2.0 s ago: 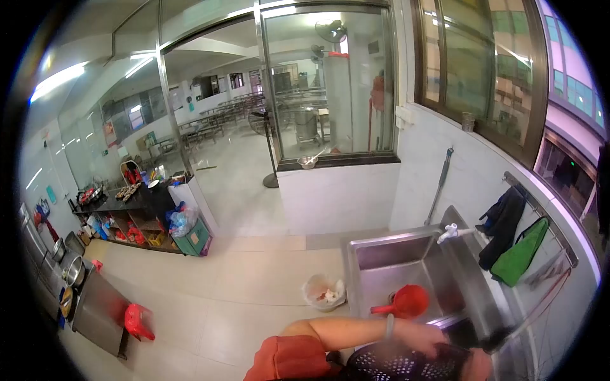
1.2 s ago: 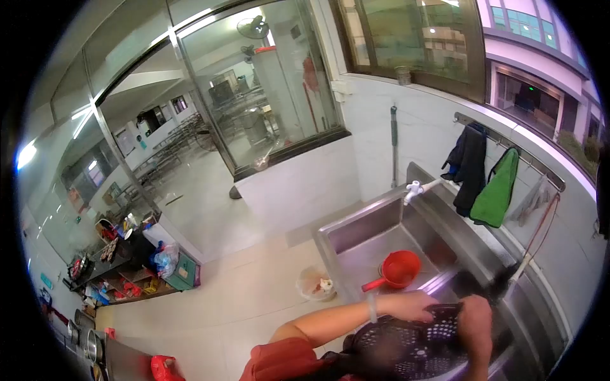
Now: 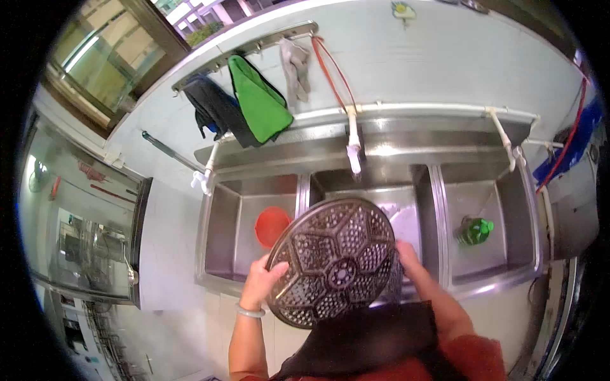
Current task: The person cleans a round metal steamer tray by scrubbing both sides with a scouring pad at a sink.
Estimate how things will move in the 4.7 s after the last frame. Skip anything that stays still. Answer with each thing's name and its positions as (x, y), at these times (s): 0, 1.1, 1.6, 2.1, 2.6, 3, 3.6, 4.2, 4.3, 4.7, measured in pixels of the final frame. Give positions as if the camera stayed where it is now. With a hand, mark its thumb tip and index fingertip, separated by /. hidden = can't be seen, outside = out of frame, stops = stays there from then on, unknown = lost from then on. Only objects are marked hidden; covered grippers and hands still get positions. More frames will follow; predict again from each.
round perforated metal steamer tray: (334, 265) (345, 241) (327, 243) (327, 249) (327, 248) (328, 245) (338, 251) stops
grey steel mesh scouring pad: (393, 276) hidden (360, 232) (304, 242) (287, 257) (283, 246) (285, 210) (274, 241) (289, 201) (301, 189)
left hand: (287, 265)/(287, 256) (296, 265)/(294, 253) (305, 289)/(295, 264) (320, 308)/(320, 286) (316, 309)/(314, 285) (316, 309)/(314, 286) (324, 308)/(323, 282) (317, 306)/(317, 281) (322, 307)/(321, 277) (328, 311)/(327, 287)
right hand: (395, 244)/(388, 245) (393, 275)/(382, 270) (367, 230)/(360, 213) (306, 268)/(292, 260) (297, 286)/(277, 277) (299, 274)/(279, 263) (294, 246)/(281, 227) (293, 266)/(273, 255) (298, 235)/(283, 220) (308, 199)/(302, 183)

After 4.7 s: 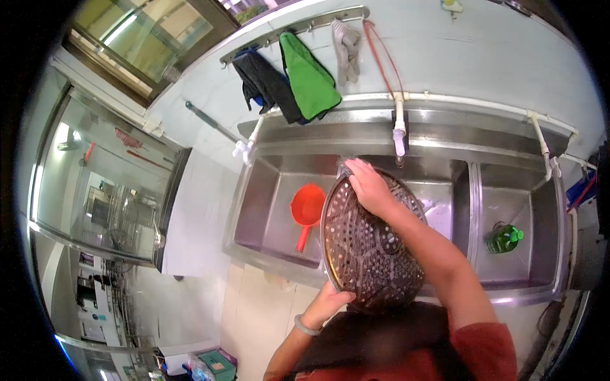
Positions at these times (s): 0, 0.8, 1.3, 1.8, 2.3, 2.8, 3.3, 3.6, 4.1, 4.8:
round perforated metal steamer tray: (375, 240) (352, 232) (362, 226) (360, 234) (364, 235) (366, 232) (371, 233) (369, 229) (372, 237) (372, 237)
grey steel mesh scouring pad: (345, 170) (347, 169) (348, 168) (354, 172) (347, 203) (360, 226) (361, 203) (358, 247) (366, 231) (369, 227)
left hand: (353, 296)/(357, 271) (303, 263)/(303, 239) (330, 236)/(327, 214) (337, 272)/(330, 243) (340, 279)/(338, 260) (339, 285)/(340, 264) (343, 279)/(344, 259) (340, 280)/(339, 260) (346, 280)/(346, 260) (355, 284)/(355, 265)
right hand: (351, 180)/(346, 164) (358, 157)/(359, 151) (355, 180)/(350, 171) (357, 181)/(349, 174) (332, 229)/(323, 224) (334, 240)/(322, 230) (336, 225)/(329, 214) (334, 272)/(324, 256) (340, 250)/(331, 240) (340, 247)/(340, 245)

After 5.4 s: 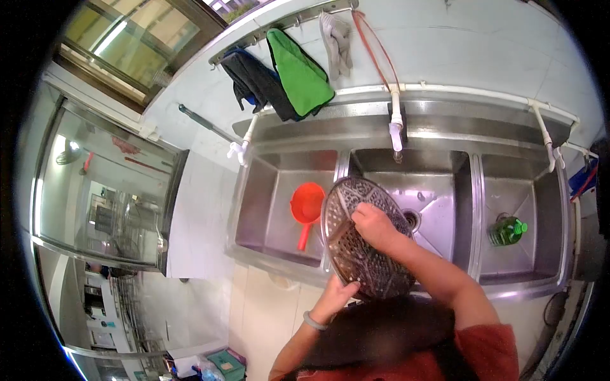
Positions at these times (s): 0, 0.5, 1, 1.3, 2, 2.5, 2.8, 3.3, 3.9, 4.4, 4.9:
round perforated metal steamer tray: (368, 238) (373, 235) (375, 235) (372, 237) (372, 238) (375, 236) (374, 231) (374, 234) (375, 230) (381, 228) (377, 231)
grey steel mesh scouring pad: (364, 210) (364, 212) (364, 215) (363, 215) (360, 217) (365, 232) (369, 242) (363, 275) (348, 251) (349, 250) (358, 259)
right hand: (358, 223)/(356, 219) (356, 225)/(355, 221) (356, 232)/(348, 230) (357, 232)/(350, 228) (356, 232)/(350, 229) (345, 242)/(342, 238) (366, 228)/(362, 220) (365, 282)/(358, 257) (345, 253)/(342, 241) (346, 253)/(344, 240) (361, 263)/(356, 250)

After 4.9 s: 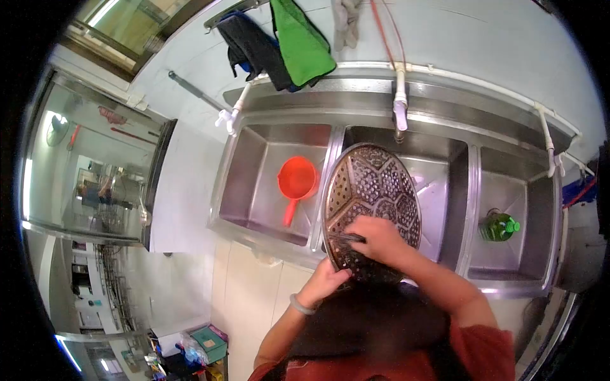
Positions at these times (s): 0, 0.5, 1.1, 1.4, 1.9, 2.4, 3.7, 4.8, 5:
round perforated metal steamer tray: (372, 213) (368, 216) (375, 211) (360, 218) (351, 215) (353, 222) (355, 219) (351, 221) (325, 216)
grey steel mesh scouring pad: (351, 242) (367, 248) (345, 240) (377, 242) (341, 267) (364, 226) (337, 256) (329, 261) (317, 237)
left hand: (351, 271)/(353, 255) (350, 270)/(353, 256) (350, 269)/(352, 254) (331, 263)/(332, 244) (335, 265)/(334, 250) (330, 264)/(329, 253) (334, 264)/(331, 253) (302, 241)/(302, 238) (275, 226)/(276, 226)
right hand: (353, 246)/(349, 232) (362, 249)/(358, 239) (343, 243)/(338, 230) (373, 226)/(371, 209) (347, 273)/(333, 258) (339, 235)/(331, 224) (338, 248)/(331, 241) (321, 249)/(313, 243) (304, 227)/(295, 215)

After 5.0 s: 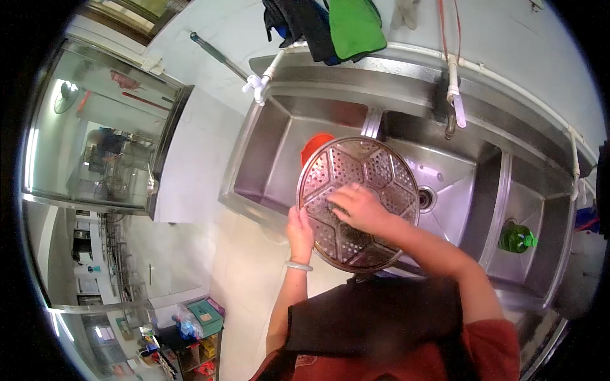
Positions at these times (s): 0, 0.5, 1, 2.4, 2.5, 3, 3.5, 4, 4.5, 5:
round perforated metal steamer tray: (358, 204) (373, 194) (394, 204) (395, 213) (396, 209) (401, 208) (398, 210) (398, 202) stops
grey steel mesh scouring pad: (351, 227) (335, 203) (412, 179) (400, 177) (403, 177) (412, 177) (420, 177) (374, 197) (410, 193) (431, 166)
left hand: (303, 209)/(303, 209) (334, 214)/(322, 188) (350, 224)/(340, 198) (352, 242)/(341, 208) (352, 242)/(341, 205) (354, 247)/(343, 212) (354, 243)/(346, 207) (356, 214)/(351, 181) (351, 239)/(350, 200) (355, 244)/(352, 198)
right hand: (337, 214)/(330, 201) (340, 197)/(331, 185) (357, 201)/(357, 198) (380, 150)/(376, 140) (370, 173)/(365, 163) (360, 200)/(359, 193) (404, 135)/(396, 129) (357, 214)/(369, 175) (359, 234)/(358, 229) (376, 176)/(376, 172)

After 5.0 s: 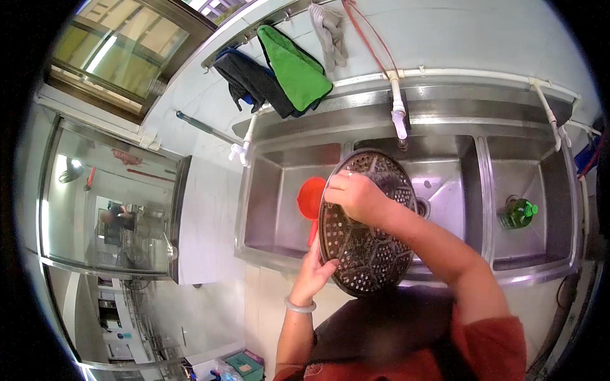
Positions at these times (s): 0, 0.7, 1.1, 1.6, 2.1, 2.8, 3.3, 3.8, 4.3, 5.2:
round perforated metal steamer tray: (368, 224) (371, 223) (372, 223) (371, 224) (371, 226) (379, 236) stops
grey steel mesh scouring pad: (379, 183) (377, 203) (380, 208) (367, 223) (358, 235) (351, 268) (358, 265) (345, 266) (357, 280) (361, 280)
left hand: (338, 265)/(327, 228) (337, 265)/(325, 229) (331, 265)/(321, 229) (341, 267)/(330, 233) (345, 270)/(332, 242) (356, 280)/(345, 265) (357, 277)/(346, 263) (351, 273)/(349, 266) (355, 279)/(349, 271) (356, 281)/(350, 276)
right hand: (334, 205)/(333, 202) (330, 224)/(325, 224) (326, 230)/(322, 230) (334, 195)/(332, 195) (337, 202)/(340, 196) (340, 251)/(336, 245) (351, 254)/(345, 249) (345, 260)/(341, 256) (332, 268)/(330, 262) (335, 266)/(334, 263)

